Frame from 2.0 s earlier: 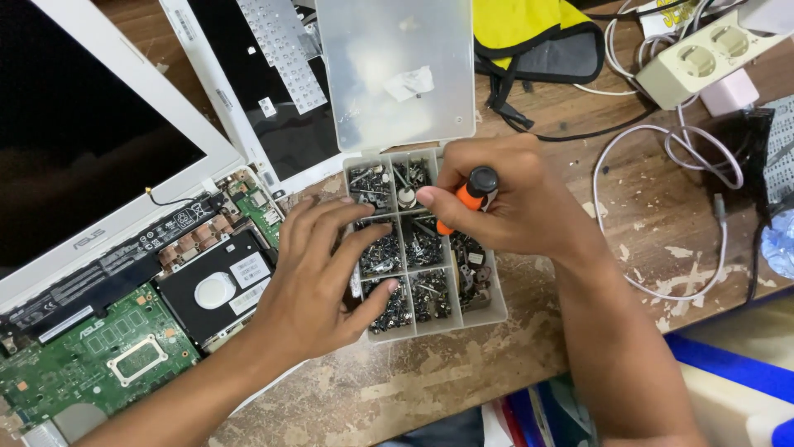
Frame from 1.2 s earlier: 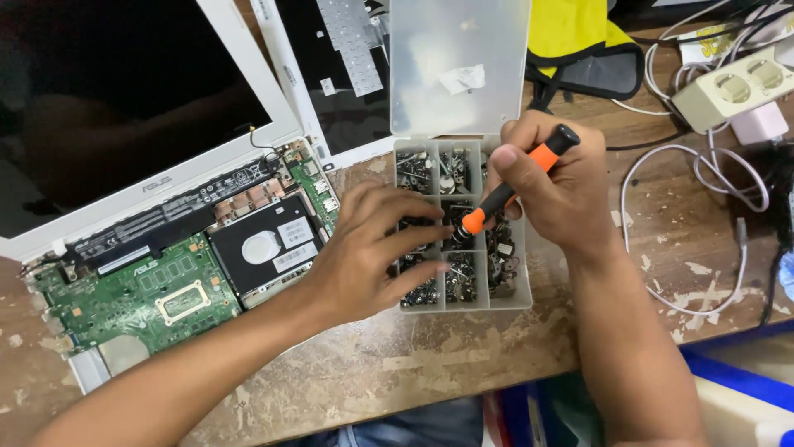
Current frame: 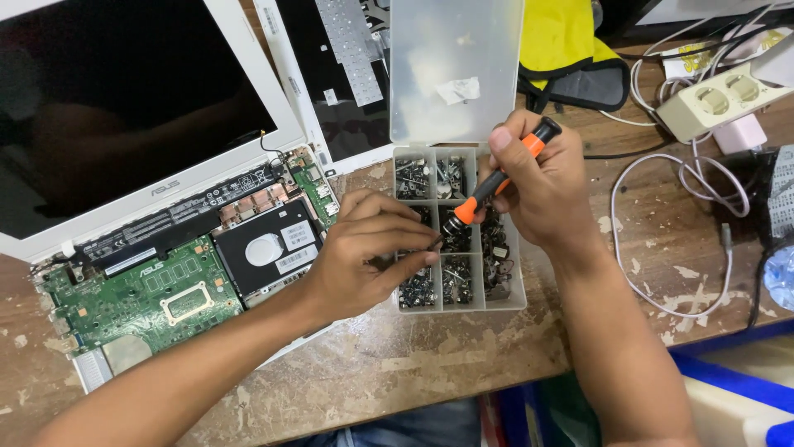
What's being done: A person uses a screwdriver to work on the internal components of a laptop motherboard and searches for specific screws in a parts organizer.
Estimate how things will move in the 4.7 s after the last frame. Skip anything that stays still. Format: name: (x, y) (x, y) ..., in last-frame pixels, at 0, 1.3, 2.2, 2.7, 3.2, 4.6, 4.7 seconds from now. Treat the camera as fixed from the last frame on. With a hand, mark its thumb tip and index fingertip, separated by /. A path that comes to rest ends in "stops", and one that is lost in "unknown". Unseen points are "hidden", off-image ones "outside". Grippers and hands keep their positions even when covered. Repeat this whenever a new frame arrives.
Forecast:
orange and black screwdriver: (499, 179) (453, 174) (328, 181) (328, 181) (311, 196) (316, 189) (304, 199)
clear plastic screw organizer box with hinged lid: (455, 171) (455, 171) (455, 171) (455, 171) (455, 171) (455, 171) (436, 168)
left hand: (436, 262)/(437, 245) (390, 258)/(362, 214) (305, 266)/(307, 215) stops
right hand: (496, 133)/(500, 162) (426, 191)/(457, 146) (327, 203)/(337, 150) (323, 212)/(322, 164) (330, 219)/(304, 173) (318, 222)/(302, 176) (317, 232)/(290, 187)

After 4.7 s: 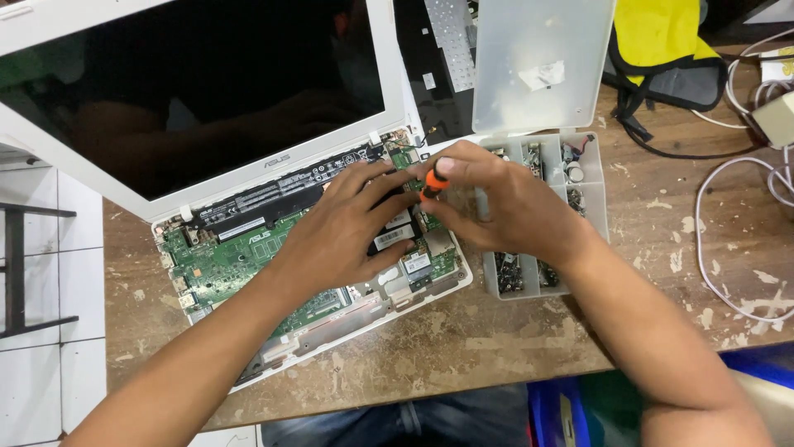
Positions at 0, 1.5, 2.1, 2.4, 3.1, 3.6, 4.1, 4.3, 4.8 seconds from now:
orange and black screwdriver: (434, 181) (436, 173) (444, 173) (442, 179) (455, 174) (441, 181) (438, 180) (438, 182) (605, 136)
clear plastic screw organizer box with hinged lid: (537, 159) (511, 154) stops
right hand: (430, 214)/(441, 169) (428, 200)/(441, 165) (434, 198)/(456, 154) (427, 204)/(448, 165) (429, 194)/(464, 164) (422, 200)/(441, 157) (424, 202)/(437, 164) (426, 204)/(443, 171) (557, 158)/(681, 78)

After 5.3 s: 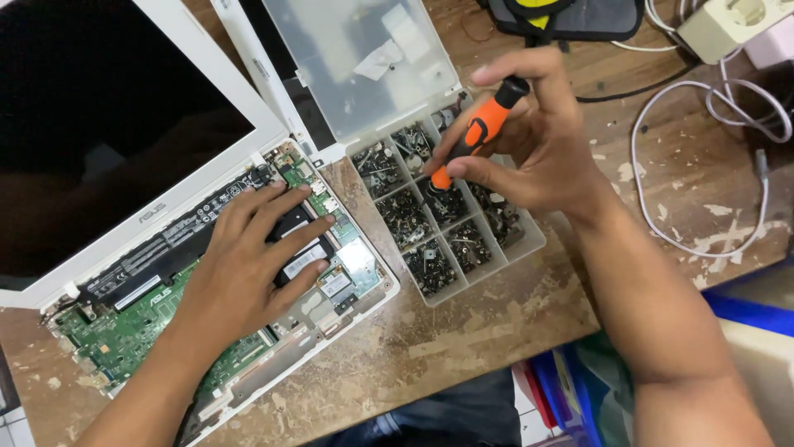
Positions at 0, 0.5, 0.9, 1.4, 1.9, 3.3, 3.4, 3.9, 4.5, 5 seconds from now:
orange and black screwdriver: (478, 133) (474, 125) (449, 149) (444, 162) (466, 136) (496, 134) (491, 138) (491, 138) (476, 138) (516, 86)
left hand: (324, 265)/(330, 223) (325, 262)/(329, 218) (324, 262)/(327, 220) (322, 263)/(325, 222) (326, 260)/(327, 220) (418, 222)/(446, 185) (422, 225)/(448, 189) (418, 223)/(453, 170) (433, 204)/(437, 184) (456, 216)/(450, 184)
right hand: (448, 169)/(480, 89) (443, 159)/(486, 78) (423, 181)/(449, 112) (424, 194)/(434, 117) (441, 163)/(473, 79) (458, 176)/(490, 102) (455, 178)/(484, 105) (454, 178)/(483, 107) (447, 178)/(468, 109) (482, 81)/(539, 27)

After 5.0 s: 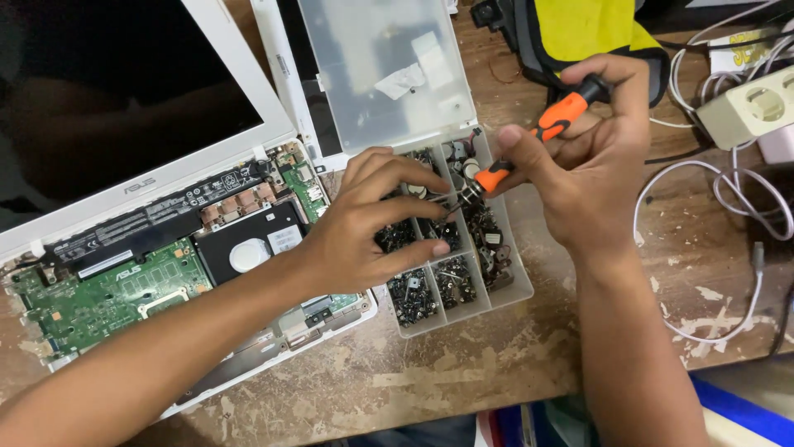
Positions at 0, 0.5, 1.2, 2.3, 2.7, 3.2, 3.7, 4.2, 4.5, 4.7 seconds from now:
orange and black screwdriver: (533, 137) (520, 145) (526, 144) (553, 142) (551, 159) (535, 171) (496, 189) (480, 187) (474, 187) (481, 187)
left hand: (450, 253)/(449, 220) (443, 241)/(443, 226) (445, 250)/(441, 242) (443, 260)/(451, 229) (444, 273)/(445, 226) (437, 299)/(449, 227) (437, 313)/(458, 245) (424, 292)/(419, 239) (424, 279)/(415, 236) (425, 274)/(416, 236)
right hand: (501, 126)/(567, 85) (494, 132)/(553, 91) (498, 131)/(559, 89) (513, 127)/(571, 89) (509, 145)/(565, 113) (493, 162)/(554, 126) (455, 199)/(495, 153) (443, 205)/(469, 159) (439, 206)/(464, 161) (445, 200)/(476, 152)

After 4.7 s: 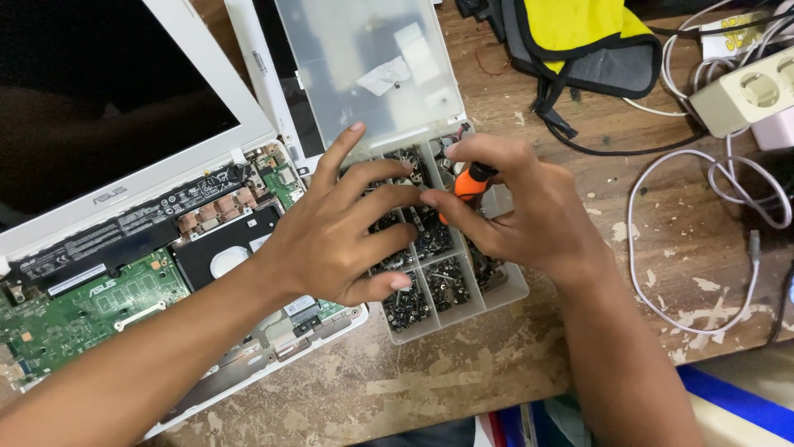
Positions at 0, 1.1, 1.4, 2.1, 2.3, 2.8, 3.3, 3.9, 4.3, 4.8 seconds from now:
orange and black screwdriver: (468, 186) (472, 189) (462, 191) (518, 154) (520, 152) (469, 187) (458, 198) (522, 154) (519, 148) (516, 145)
left hand: (411, 282)/(402, 240) (427, 237)/(416, 232) (428, 236)/(417, 231) (436, 269)/(429, 234) (422, 252)/(413, 247) (393, 238)/(409, 244) (391, 232)/(407, 240) (422, 248)/(431, 214) (427, 259)/(427, 233) (428, 250)/(416, 234)
right hand: (432, 201)/(460, 151) (436, 205)/(462, 155) (430, 210)/(442, 164) (487, 140)/(541, 94) (489, 137)/(547, 91) (433, 205)/(455, 155) (424, 209)/(434, 174) (492, 133)/(545, 91) (508, 109)/(549, 78) (501, 111)/(546, 76)

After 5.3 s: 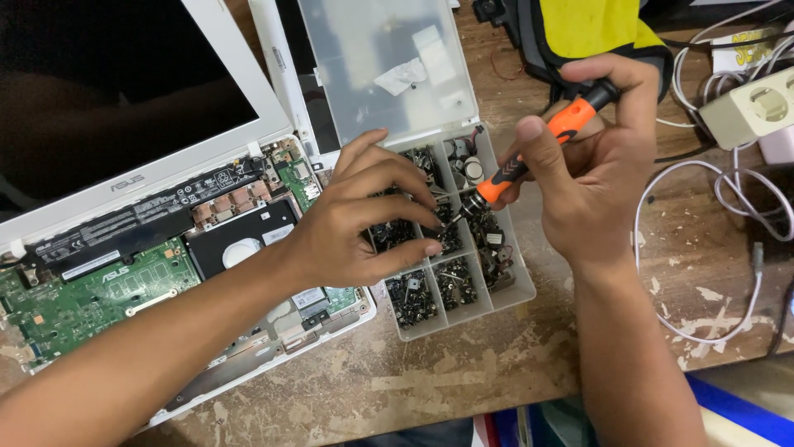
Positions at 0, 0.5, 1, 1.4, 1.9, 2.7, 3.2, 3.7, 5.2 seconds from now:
orange and black screwdriver: (537, 148) (536, 145) (561, 148) (554, 157) (546, 157) (551, 158) (541, 154) (519, 166) (287, 282)
left hand: (442, 252)/(434, 231) (433, 228)/(427, 225) (440, 244)/(442, 237) (437, 236)/(436, 222) (436, 228)/(432, 209) (434, 221)/(435, 202) (434, 217)/(434, 202) (419, 245)/(416, 164) (236, 326)/(289, 297)
right hand: (524, 114)/(569, 82) (520, 111)/(568, 85) (549, 112)/(609, 83) (542, 130)/(602, 96) (529, 136)/(586, 104) (536, 139)/(593, 111) (506, 150)/(580, 107) (487, 168)/(561, 105) (296, 287)/(282, 280)

